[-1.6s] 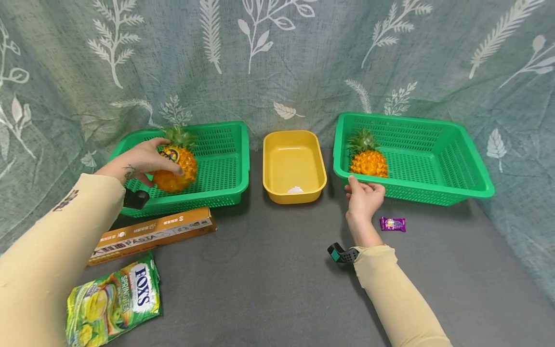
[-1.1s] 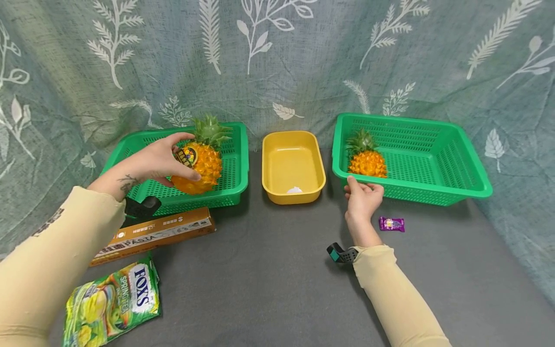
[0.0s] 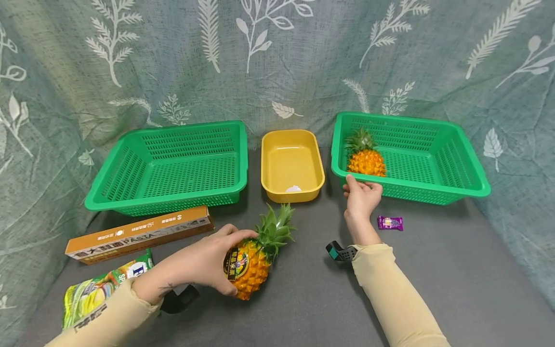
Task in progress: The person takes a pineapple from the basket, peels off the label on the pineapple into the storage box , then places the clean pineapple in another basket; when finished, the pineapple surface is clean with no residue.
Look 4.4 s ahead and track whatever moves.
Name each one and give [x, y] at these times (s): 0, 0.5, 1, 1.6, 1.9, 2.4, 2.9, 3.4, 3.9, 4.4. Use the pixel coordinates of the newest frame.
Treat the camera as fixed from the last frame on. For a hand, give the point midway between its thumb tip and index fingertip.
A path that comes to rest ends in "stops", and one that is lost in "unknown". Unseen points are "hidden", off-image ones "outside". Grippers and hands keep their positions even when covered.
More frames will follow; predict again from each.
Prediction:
pineapple with green crown: [253, 263] [254, 269] [252, 269] [257, 266] [258, 265] [258, 265] [262, 256] [272, 244] [282, 234] [284, 221]
round black-and-yellow label with white back: [237, 264] [238, 271] [237, 269] [243, 265] [248, 262] [248, 263] [252, 254] [263, 239] [272, 227] [274, 214]
left hand: [239, 260] [239, 267] [238, 261] [238, 258] [239, 255] [232, 264] [238, 257] [247, 240] [255, 227] [257, 215]
right hand: [345, 177] [345, 177] [346, 181] [281, 214] [273, 240] [273, 242] [278, 238] [283, 233] [291, 227] [293, 214]

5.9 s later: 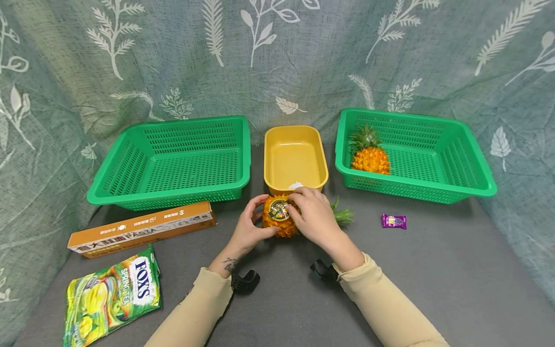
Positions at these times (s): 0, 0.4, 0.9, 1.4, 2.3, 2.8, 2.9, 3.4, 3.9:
round black-and-yellow label with white back: [279, 210] [279, 210] [279, 211] [279, 210] [276, 195] [290, 164] [293, 153] [303, 183] [303, 183]
right hand: [276, 202] [274, 202] [273, 204] [275, 201] [274, 206] [287, 171] [289, 160] [290, 151] [277, 153]

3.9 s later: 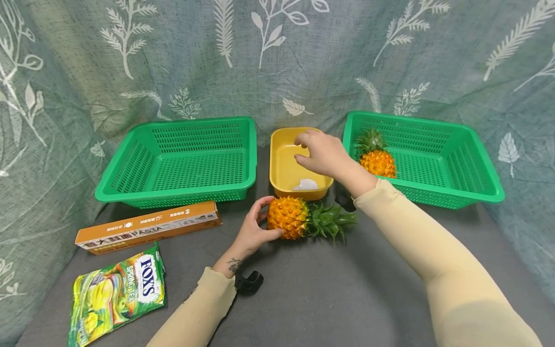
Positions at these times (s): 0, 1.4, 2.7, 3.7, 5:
pineapple with green crown: [295, 218] [287, 219] [286, 228] [287, 249] [316, 258]
left hand: [268, 211] [236, 196] [217, 187] stops
right hand: [284, 154] [272, 217] [273, 230] [263, 250] [300, 254]

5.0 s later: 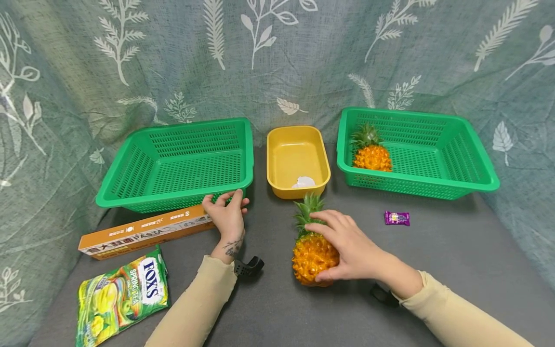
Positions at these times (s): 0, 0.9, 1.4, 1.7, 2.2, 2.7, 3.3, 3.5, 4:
pineapple with green crown: [314, 254] [313, 252] [314, 252] [315, 252] [316, 255] [337, 184] [416, 131] [432, 134] [429, 152]
right hand: [298, 250] [302, 249] [304, 254] [307, 255] [312, 257] [335, 189] [406, 134] [418, 135] [416, 149]

